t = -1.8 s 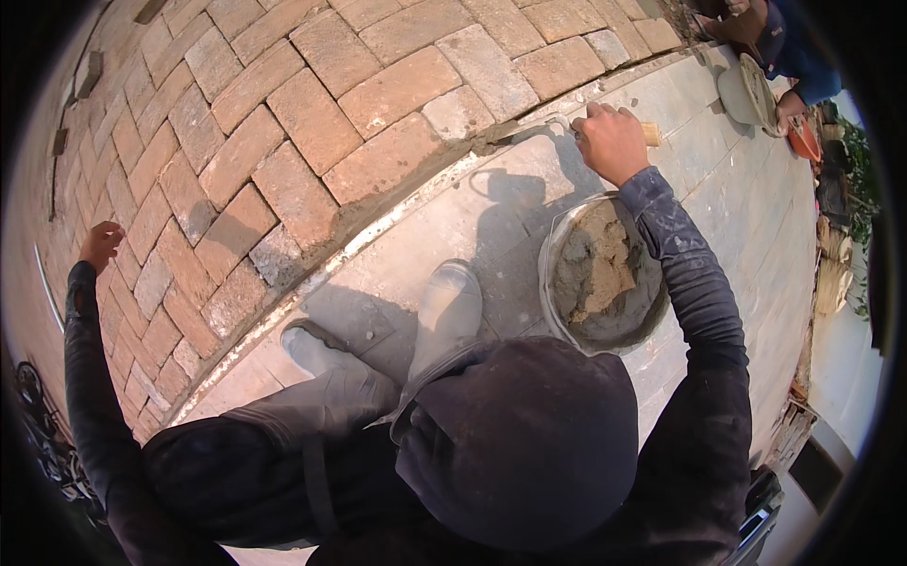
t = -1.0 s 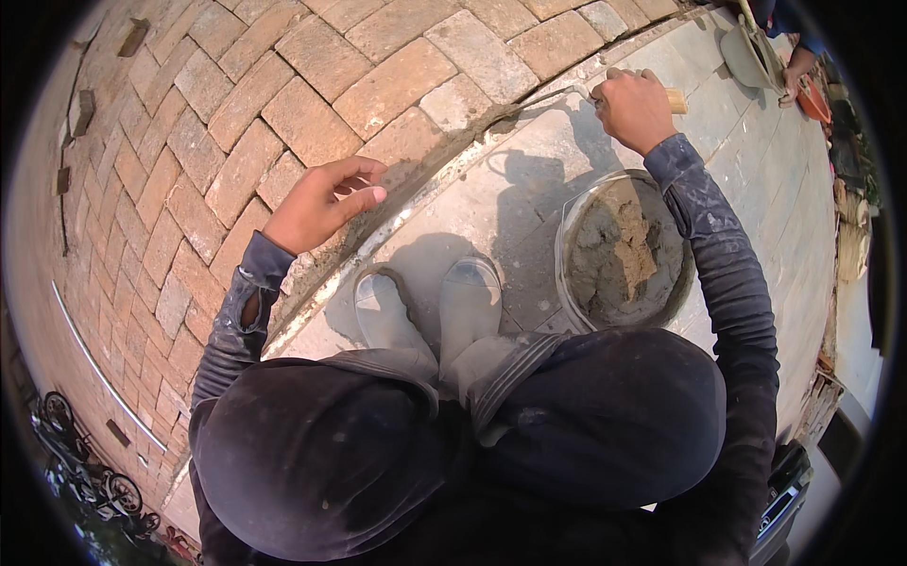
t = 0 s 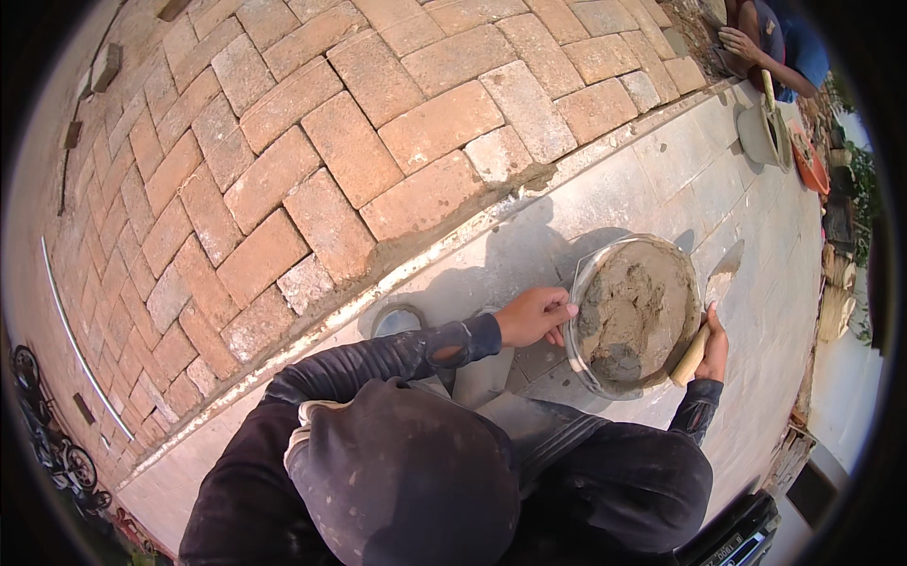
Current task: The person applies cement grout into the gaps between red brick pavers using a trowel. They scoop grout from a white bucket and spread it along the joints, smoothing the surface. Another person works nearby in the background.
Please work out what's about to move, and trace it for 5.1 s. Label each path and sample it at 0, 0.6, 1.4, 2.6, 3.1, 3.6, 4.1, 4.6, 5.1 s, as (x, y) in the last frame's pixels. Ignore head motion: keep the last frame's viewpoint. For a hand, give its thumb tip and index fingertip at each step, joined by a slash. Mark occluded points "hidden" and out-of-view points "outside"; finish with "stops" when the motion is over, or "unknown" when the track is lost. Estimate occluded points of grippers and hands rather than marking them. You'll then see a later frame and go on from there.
metal trowel with wooden handle: (713, 300) (589, 45) (710, 257) (616, 163) (589, 159) (572, 163) (601, 149) (562, 155) (567, 151)
white bucket of cement grout: (633, 314) (481, 84) (458, 71) (479, 72) (499, 85) stops
left hand: (575, 308)/(563, 323) (360, 98)/(374, 109) (350, 92)/(361, 105) (335, 101)/(330, 127) (179, 245)/(182, 253) (121, 236)/(112, 252) (181, 373)/(183, 379) (176, 414)/(176, 418) (223, 451)/(223, 453)
right hand: (712, 297)/(690, 302) (574, 44)/(563, 65) (703, 299)/(703, 305) (646, 183)/(638, 169) (622, 179)/(607, 163) (605, 179)/(591, 160) (634, 170)/(624, 154) (593, 156)/(596, 158) (601, 151)/(599, 146)

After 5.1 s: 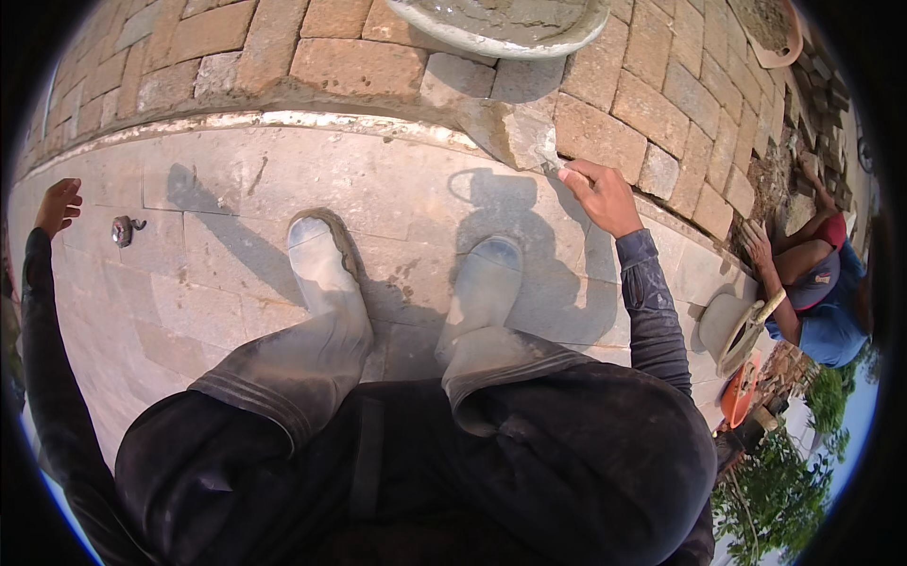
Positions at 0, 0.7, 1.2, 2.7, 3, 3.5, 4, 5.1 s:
metal trowel with wooden handle: (534, 147) (528, 137) (508, 153) (542, 164) (483, 136) (576, 166) (595, 180) (595, 183)
left hand: (73, 178)/(75, 182) (72, 185)/(74, 187) (76, 172)/(79, 176) (80, 165)/(83, 170) (81, 161)/(83, 166) (83, 154)/(85, 159) (79, 163)/(81, 166) (81, 142)/(83, 145)
right hand: (565, 174)/(570, 173) (550, 171)/(560, 161) (528, 193)/(532, 175) (554, 204)/(564, 186) (501, 183)/(511, 170) (584, 206)/(591, 196) (602, 213)/(610, 202) (609, 217)/(619, 202)

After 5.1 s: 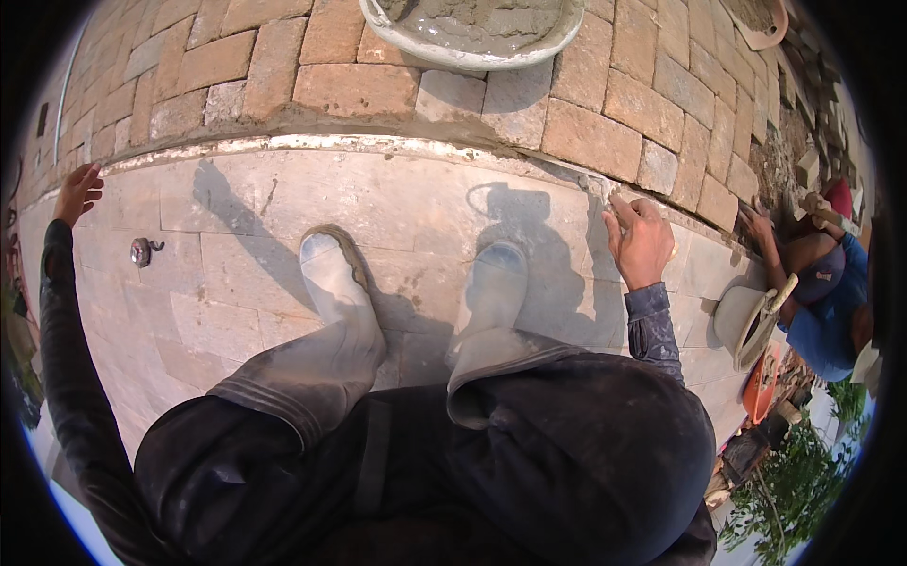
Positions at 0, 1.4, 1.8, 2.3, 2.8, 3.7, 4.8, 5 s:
metal trowel with wooden handle: (591, 183) (557, 34) (567, 45) (617, 75) (616, 196) (604, 207) (595, 191) (595, 166)
left hand: (95, 168)/(97, 171) (346, 245)/(335, 221) (355, 240)/(353, 230) (361, 240)/(359, 234) (373, 256)/(369, 253) stops
right hand: (608, 215)/(617, 200) (577, 36)/(586, 58) (599, 51)/(588, 66) (650, 102)/(636, 123) (630, 242)/(619, 238) (613, 243)/(623, 232) (615, 227)/(624, 214) (616, 193)/(626, 183)

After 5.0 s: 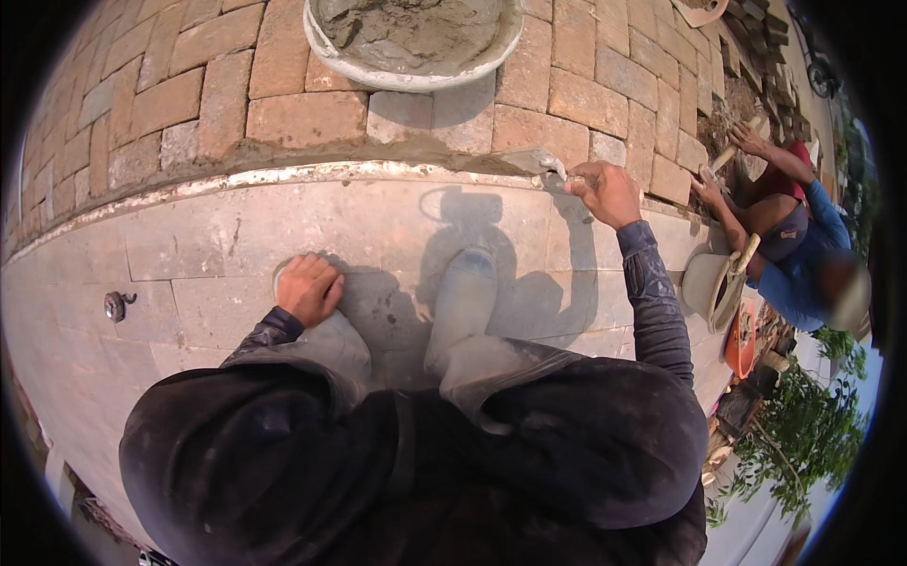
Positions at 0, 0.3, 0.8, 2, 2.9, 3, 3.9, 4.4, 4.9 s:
metal trowel with wooden handle: (544, 164) (566, 156) (522, 179) (571, 197) (561, 189) (560, 193) (537, 191) (540, 198) (546, 189)
right hand: (567, 187)/(576, 176) (590, 171)/(595, 165) (539, 208)/(552, 196) (591, 228)/(597, 216) (576, 219)/(581, 205) (576, 224)/(582, 210) (547, 227)/(558, 218) (559, 235)/(569, 227) (559, 230)/(569, 221)

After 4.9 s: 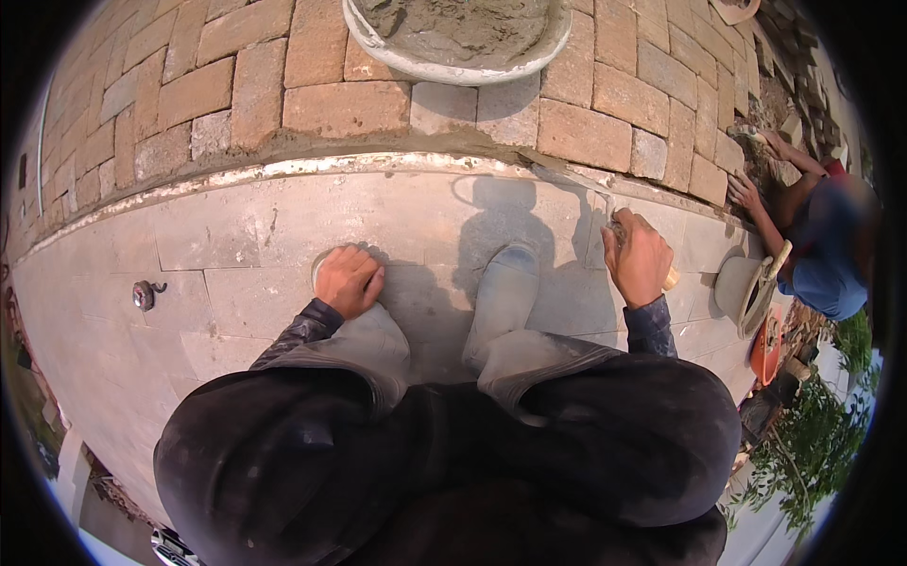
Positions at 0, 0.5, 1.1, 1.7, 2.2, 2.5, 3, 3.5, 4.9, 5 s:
metal trowel with wooden handle: (595, 188) (596, 192) (580, 185) (592, 184) (588, 181) (616, 192) (595, 182) (546, 177) (524, 171) (534, 170)
right hand: (606, 231)/(617, 223) (608, 234)/(617, 225) (594, 224)/(603, 215) (603, 227)/(613, 215) (596, 213)/(608, 207) (625, 226)/(637, 218) (603, 214)/(616, 205) (557, 208)/(568, 200) (534, 206)/(547, 194) (541, 205)/(553, 193)

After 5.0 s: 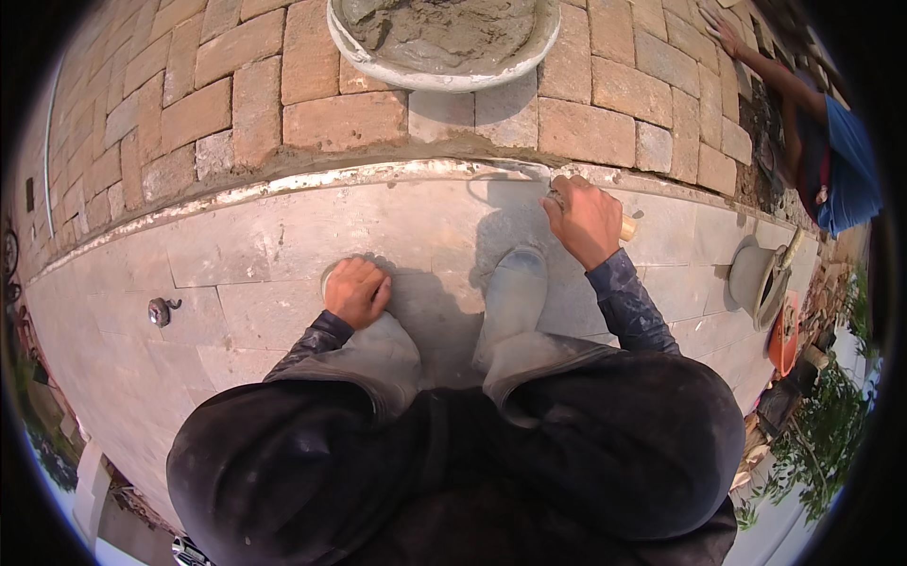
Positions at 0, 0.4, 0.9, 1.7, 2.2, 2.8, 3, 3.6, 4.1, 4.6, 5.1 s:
metal trowel with wooden handle: (536, 171) (460, 174) (559, 168) (549, 170) (486, 162) (477, 171) (500, 166) (443, 181) (474, 166) (575, 178) (540, 173)
right hand: (544, 206)/(557, 193) (478, 207)/(489, 196) (576, 202)/(585, 193) (562, 205)/(573, 200) (500, 198)/(512, 188) (492, 204)/(502, 192) (512, 199)/(524, 191) (461, 219)/(467, 204) (492, 201)/(501, 195) (594, 216)/(602, 202) (555, 211)/(561, 198)

